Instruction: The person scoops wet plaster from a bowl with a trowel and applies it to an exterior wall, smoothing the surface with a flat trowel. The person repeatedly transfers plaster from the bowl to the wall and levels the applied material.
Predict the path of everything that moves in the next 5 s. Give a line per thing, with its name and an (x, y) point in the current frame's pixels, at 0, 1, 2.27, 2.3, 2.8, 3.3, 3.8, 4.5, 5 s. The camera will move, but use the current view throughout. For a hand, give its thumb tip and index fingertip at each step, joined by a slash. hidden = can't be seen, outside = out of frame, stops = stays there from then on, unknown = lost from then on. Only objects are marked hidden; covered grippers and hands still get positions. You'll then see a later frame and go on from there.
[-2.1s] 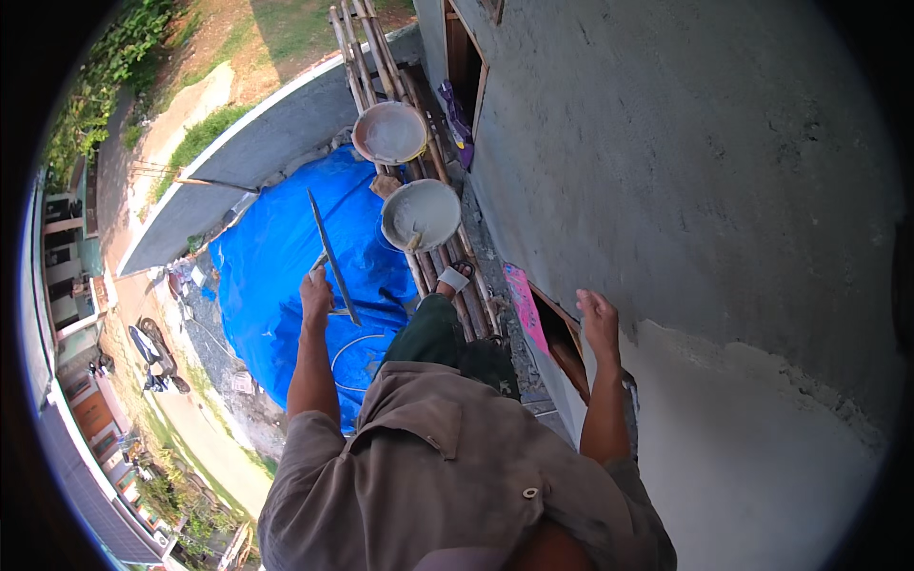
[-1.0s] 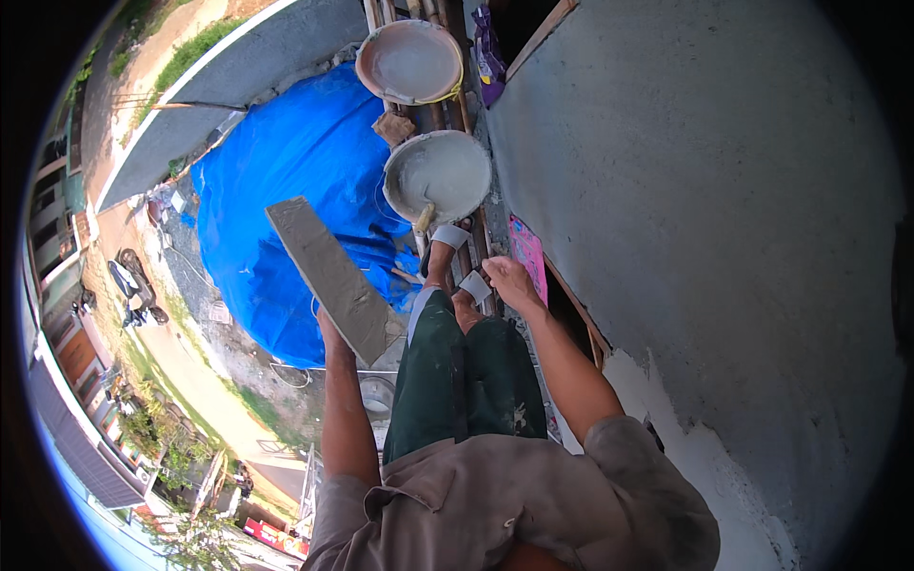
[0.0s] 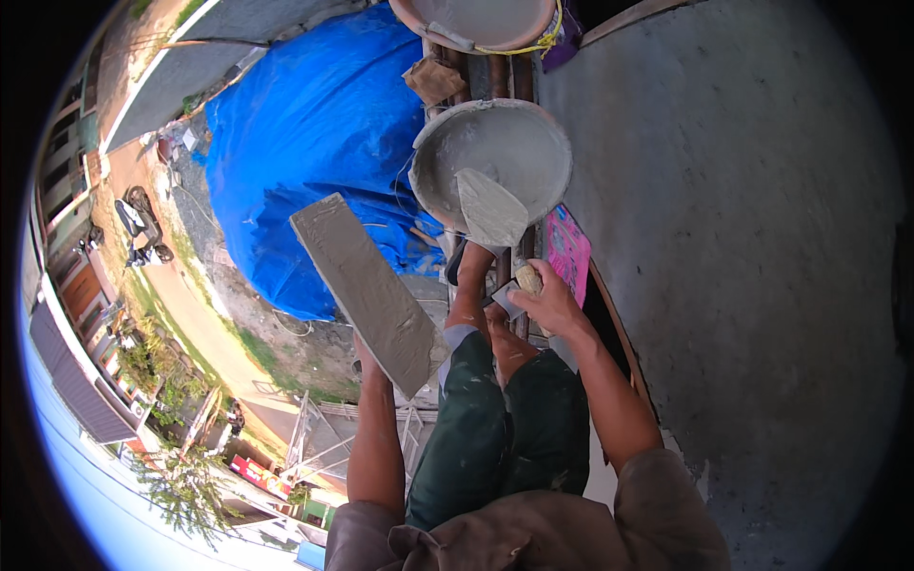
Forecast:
flat rectangular plastering trowel: (366, 293) (365, 255) (363, 214) (365, 210) (375, 208) (403, 197) (442, 178) (450, 172) (431, 176)
pointed trowel with wooden handle: (507, 240) (533, 211) (516, 214) (517, 212) (519, 196) (541, 191) (559, 194) (559, 191) (550, 191)
left hand: (364, 322)/(374, 307) (376, 273)/(378, 258) (354, 227)/(366, 216) (350, 220)/(370, 209) (373, 214)/(396, 201) (400, 206)/(421, 191) (441, 189)/(455, 176) (476, 192)/(437, 173) (468, 205)/(436, 178)
right hand: (516, 297)/(520, 277) (524, 233)/(530, 224) (512, 258)/(529, 232) (513, 255)/(531, 229) (515, 225)/(526, 204) (543, 217)/(543, 197) (562, 208)/(556, 190) (565, 205)/(558, 189) (554, 211)/(551, 193)

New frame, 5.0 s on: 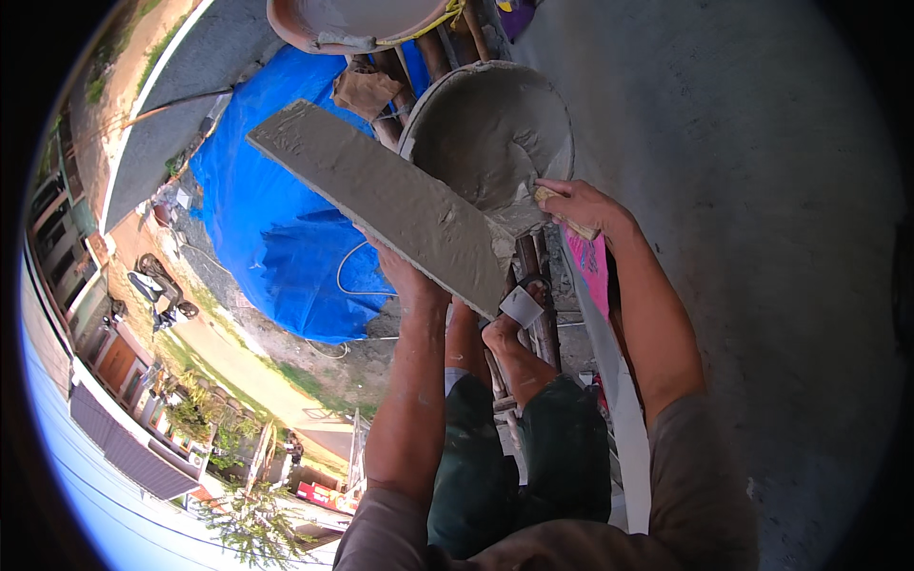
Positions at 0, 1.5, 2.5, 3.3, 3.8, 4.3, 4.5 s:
flat rectangular plastering trowel: (383, 207) (269, 442) hidden hidden hidden hidden hidden
grey plaster bucket: (487, 147) (482, 232) (615, 445) (557, 472) (532, 455) (511, 395) (508, 391)
pointed trowel with wooden handle: (534, 183) (511, 232) (615, 451) (539, 467) (500, 456) (480, 400) (478, 398)
left hand: (432, 230)/(391, 207) (336, 489)/(293, 447) unknown
right hand: (544, 205)/(539, 182) (481, 256)/(487, 274) (610, 435)/(588, 426) (547, 465)/(528, 450) (525, 449)/(506, 438) (494, 392)/(482, 384) (497, 388)/(484, 383)

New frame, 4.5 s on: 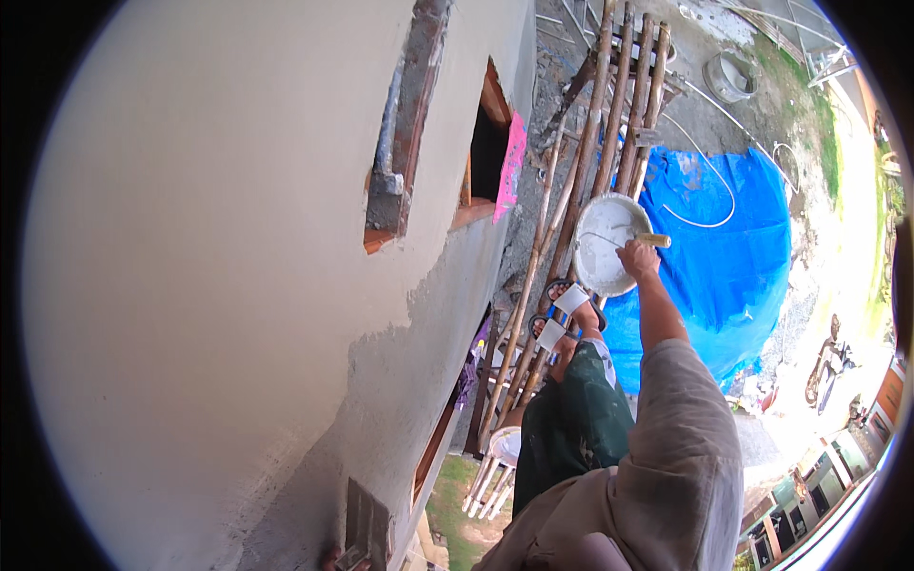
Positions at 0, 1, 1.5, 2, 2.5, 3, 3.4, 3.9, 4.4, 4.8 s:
flat rectangular plastering trowel: (366, 528) (367, 442) (365, 513) (459, 494) (472, 479) (467, 502) (404, 476) (373, 498) (364, 444) (390, 473)
grey plaster bucket: (613, 246) (614, 225) stops
pinkish bucket with yellow handle: (506, 444) (506, 444) (506, 444) (506, 444) (506, 444) (506, 444) (506, 444) (506, 444) (519, 448) (527, 490)
left hand: (358, 568)/(346, 563) (362, 515)/(346, 500) (378, 518)/(348, 515) (458, 495)/(457, 496) (474, 481)/(463, 478) (446, 505)/(437, 503) (462, 520)/(470, 510) (507, 405)/(517, 411) (520, 456)/(530, 446) (534, 514)/(546, 502)
right hand: (619, 253)/(627, 252) (541, 191)/(539, 193) outside unknown

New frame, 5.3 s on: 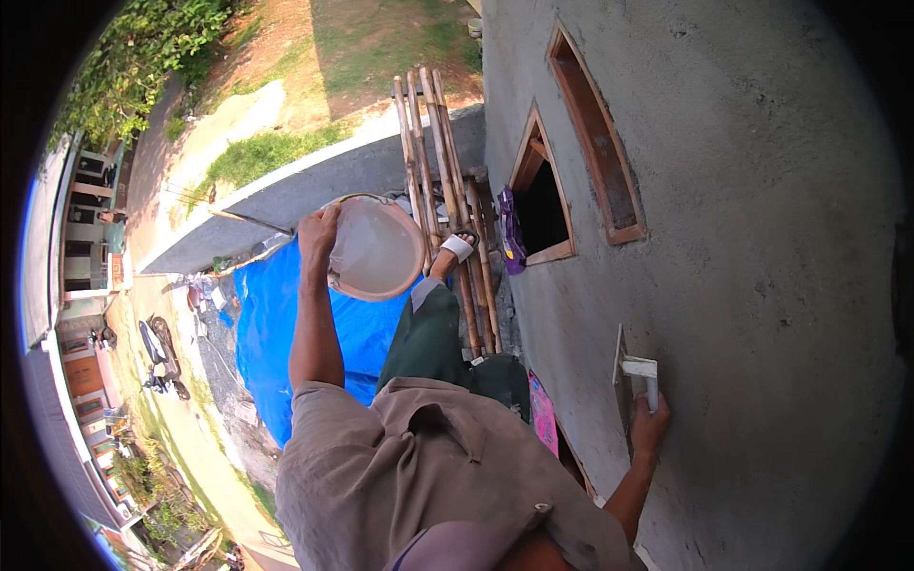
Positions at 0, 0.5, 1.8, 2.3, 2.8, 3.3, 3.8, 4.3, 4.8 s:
flat rectangular plastering trowel: (628, 388) (639, 435) (632, 450) (621, 400) (596, 377) (556, 399) (593, 403) (602, 401) (603, 401)
pinkish bucket with yellow handle: (373, 248) (402, 166) (442, 144) stops
left hand: (336, 205)/(334, 222) (386, 152)/(381, 166) (535, 47)/(511, 39) (585, 3)/outside (729, 193)/(773, 178) (571, 370)/(596, 371) (609, 386)/(624, 378) (617, 383)/(633, 375) (614, 384)/(633, 375)
right hand: (643, 398)/(644, 398) (648, 431)/(650, 431) (637, 458)/(638, 473) (623, 412)/(631, 425) (608, 390)/(605, 388) (579, 390)/(578, 393) (466, 500)/(456, 490) (534, 556)/(533, 546) outside

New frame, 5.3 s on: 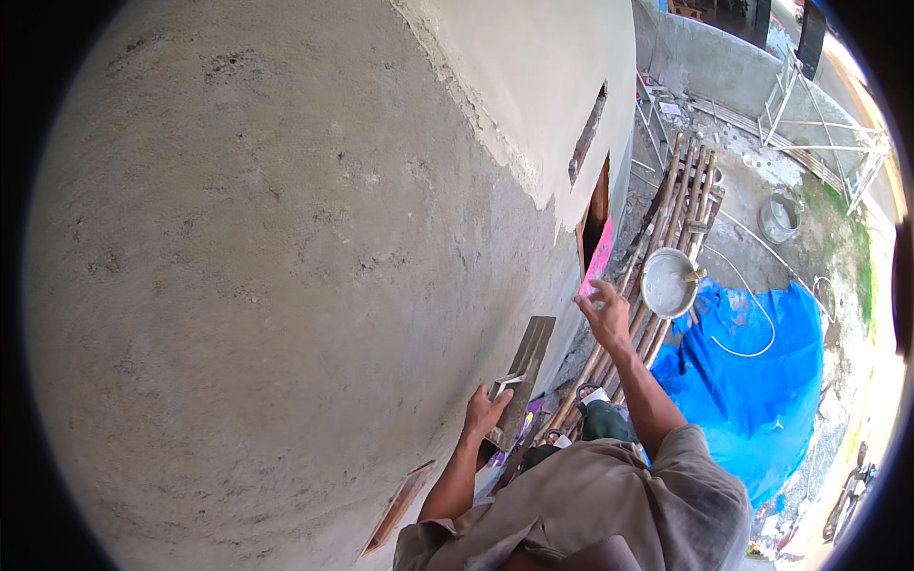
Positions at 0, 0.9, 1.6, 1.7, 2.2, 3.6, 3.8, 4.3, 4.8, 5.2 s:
flat rectangular plastering trowel: (520, 383) (567, 220) (557, 204) (525, 229) (525, 172) (466, 35) outside outside (479, 50) (516, 148)
left hand: (512, 394)/(497, 389) (235, 452)/(189, 460) (216, 482)/(188, 500) (213, 489)/(189, 496) (237, 460)/(179, 470) (251, 432)/(205, 450) (256, 429)/(209, 444) (258, 429)/(207, 445) (246, 435)/(199, 452) (237, 445)/(187, 465)
right hand: (580, 299)/(592, 286) (581, 206)/(566, 221) (560, 205)/(556, 216) (535, 230)/(531, 237) (530, 170)/(532, 186) (474, 17)/(488, 50) unknown

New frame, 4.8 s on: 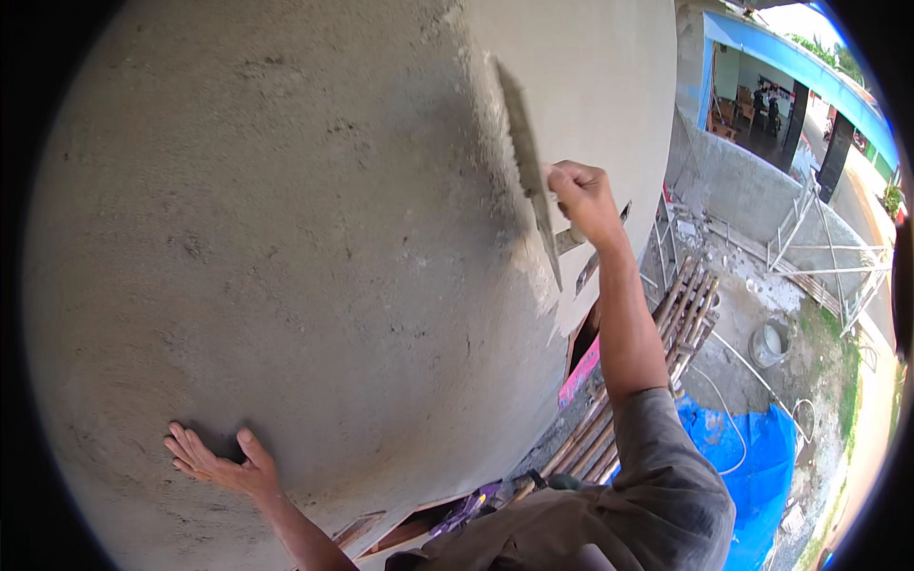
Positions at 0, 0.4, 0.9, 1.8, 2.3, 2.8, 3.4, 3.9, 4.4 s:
flat rectangular plastering trowel: (531, 171) (536, 257) (539, 239) (546, 346) (617, 439) (627, 434) (567, 409) (556, 439) (557, 446)
left hand: (235, 433)/(185, 430) (225, 438)/(173, 437) (219, 438)/(171, 435) (215, 433)/(170, 427) (220, 453)/(183, 422) unknown
right hand: (541, 164)/(541, 187) (545, 258)/(546, 270) (548, 252)/(548, 265) (546, 346)/(537, 357) (633, 433)/(619, 428) (647, 432)/(632, 432) (616, 419)/(615, 415) (672, 384)/(676, 383) (684, 397)/(687, 392)

